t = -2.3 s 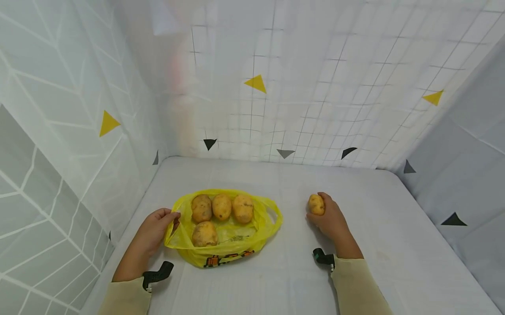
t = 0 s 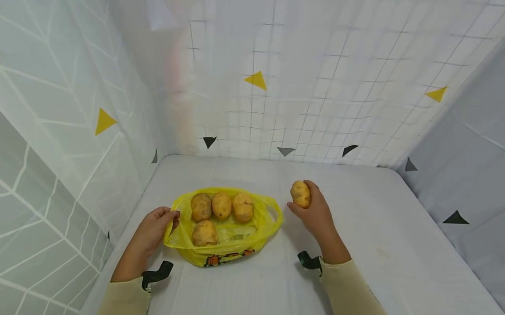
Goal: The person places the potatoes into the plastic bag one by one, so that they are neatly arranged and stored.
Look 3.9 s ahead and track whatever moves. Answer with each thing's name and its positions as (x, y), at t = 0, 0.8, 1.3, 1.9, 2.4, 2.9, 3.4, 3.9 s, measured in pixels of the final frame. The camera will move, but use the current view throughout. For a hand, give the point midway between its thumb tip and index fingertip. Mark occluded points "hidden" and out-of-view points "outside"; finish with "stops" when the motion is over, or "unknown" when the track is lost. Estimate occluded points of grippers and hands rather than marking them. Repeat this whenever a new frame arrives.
yellow potato: (301, 194) (276, 190) (258, 195) (238, 208) (229, 218) (226, 224) (225, 230) (226, 231)
right hand: (302, 192) (277, 187) (258, 193) (239, 207) (229, 217) (225, 223) (225, 230) (227, 231)

